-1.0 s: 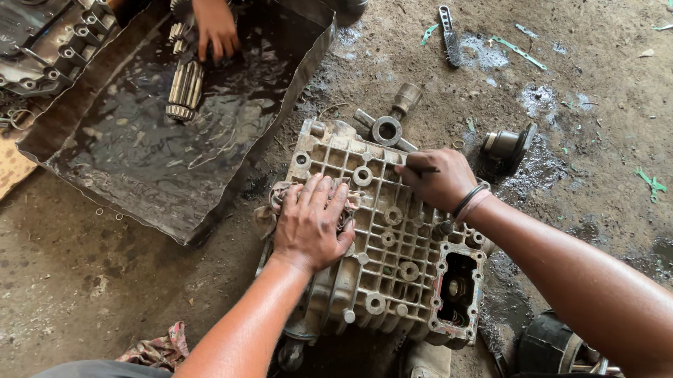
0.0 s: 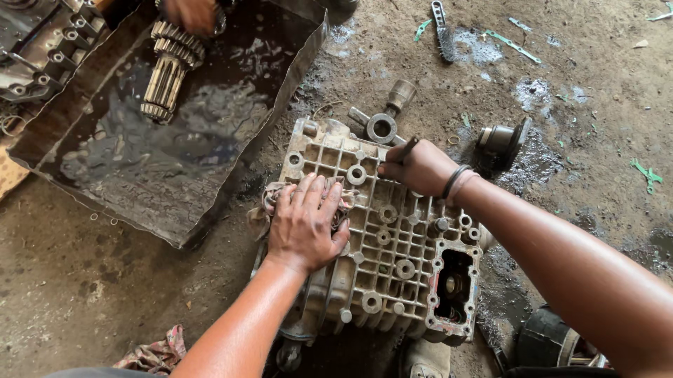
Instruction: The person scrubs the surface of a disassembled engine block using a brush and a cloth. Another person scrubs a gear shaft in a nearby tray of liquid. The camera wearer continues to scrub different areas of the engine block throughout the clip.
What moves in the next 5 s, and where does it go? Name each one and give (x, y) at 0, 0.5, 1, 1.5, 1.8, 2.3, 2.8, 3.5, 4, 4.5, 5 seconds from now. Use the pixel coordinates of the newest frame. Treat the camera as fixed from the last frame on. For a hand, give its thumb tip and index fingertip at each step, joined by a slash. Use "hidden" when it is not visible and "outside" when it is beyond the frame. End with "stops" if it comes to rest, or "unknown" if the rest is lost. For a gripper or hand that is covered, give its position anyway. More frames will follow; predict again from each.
thin dark scraping tool: (407, 149) (405, 147) (410, 155) (406, 142) (415, 160) (410, 150) (396, 150) (398, 148) (392, 150) (407, 144) (410, 159)
right hand: (380, 172)/(393, 176) (382, 170)/(389, 174) (394, 167)/(397, 168) (384, 149)/(393, 161) (394, 159)/(403, 170) (391, 159)/(399, 165) (391, 161)/(400, 162) (384, 169)/(391, 169) (397, 166)/(406, 173) (383, 171)/(388, 170) (389, 169)/(402, 176)

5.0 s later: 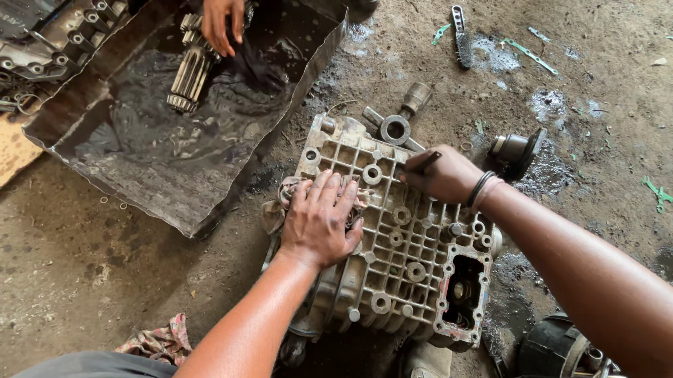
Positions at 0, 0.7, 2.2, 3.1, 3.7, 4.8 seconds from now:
thin dark scraping tool: (426, 163) (422, 149) (424, 150) (436, 146) (427, 147) (415, 150)
right hand: (404, 171)/(417, 179) (401, 157)/(405, 166) (396, 164)/(405, 173) (409, 154)/(405, 166) (407, 161)/(414, 171) (395, 157)/(395, 162)

